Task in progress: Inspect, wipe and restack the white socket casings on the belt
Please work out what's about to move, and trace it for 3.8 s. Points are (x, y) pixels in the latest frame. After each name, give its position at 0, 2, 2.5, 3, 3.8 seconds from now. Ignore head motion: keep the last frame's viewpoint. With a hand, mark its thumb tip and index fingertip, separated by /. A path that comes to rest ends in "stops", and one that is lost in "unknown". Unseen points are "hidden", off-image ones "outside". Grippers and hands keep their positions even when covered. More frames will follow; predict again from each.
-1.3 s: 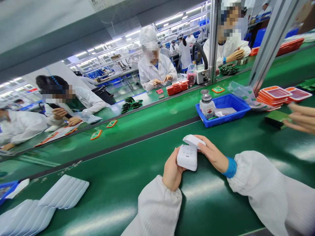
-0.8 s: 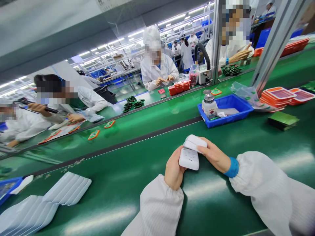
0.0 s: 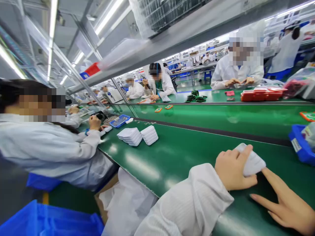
small stack of white socket casings: (251, 161) (153, 141) (134, 140) (130, 143) (130, 143)
stack of white socket casings: (150, 135) (142, 134) (127, 135) (124, 139) (124, 139)
long stack of white socket casings: (130, 136) (127, 134) (120, 131) (117, 133) (117, 133)
left hand: (258, 177)/(251, 146) (155, 145)/(144, 139) (139, 142)/(125, 136) (149, 174)/(151, 169) (167, 191)/(172, 181)

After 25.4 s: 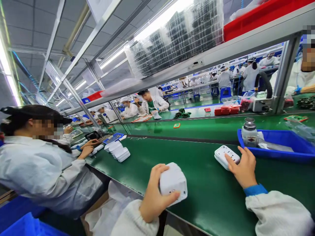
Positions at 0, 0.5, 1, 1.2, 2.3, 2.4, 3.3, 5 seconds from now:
stack of white socket casings: (173, 184) (186, 181) (181, 176) (184, 168) (191, 167) (191, 166) (184, 172) (182, 172)
left hand: (176, 192)/(168, 170) (185, 185)/(184, 169) (184, 189)/(178, 164) (187, 187)/(181, 159) (192, 183)/(182, 154) (193, 183)/(182, 154) (186, 184)/(176, 158) (182, 186)/(174, 157)
right hand: (226, 156)/(235, 149) (192, 198)/(196, 166) (183, 185)/(186, 158) (185, 180)/(191, 155) (193, 176)/(198, 154) (192, 176)/(197, 154) (193, 181)/(188, 156) (189, 193)/(188, 154)

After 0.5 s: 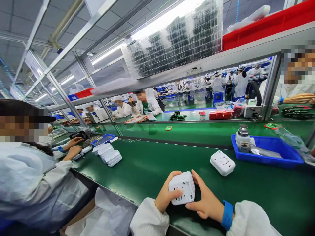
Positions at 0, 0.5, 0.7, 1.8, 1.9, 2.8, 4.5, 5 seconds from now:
stack of white socket casings: (182, 188) (177, 182) (180, 174) (187, 172) (187, 172) (180, 178) (178, 178) (181, 177)
left hand: (181, 193)/(180, 175) (180, 197)/(174, 170) (182, 194)/(177, 164) (189, 190)/(178, 158) (189, 190)/(178, 159) (182, 190)/(172, 163) (178, 193)/(170, 162) unknown
right hand: (188, 206)/(192, 172) (179, 192)/(182, 163) (181, 187)/(187, 160) (189, 182)/(194, 159) (188, 182)/(193, 158) (189, 188)/(184, 161) (185, 200)/(185, 159) (182, 200)/(188, 159)

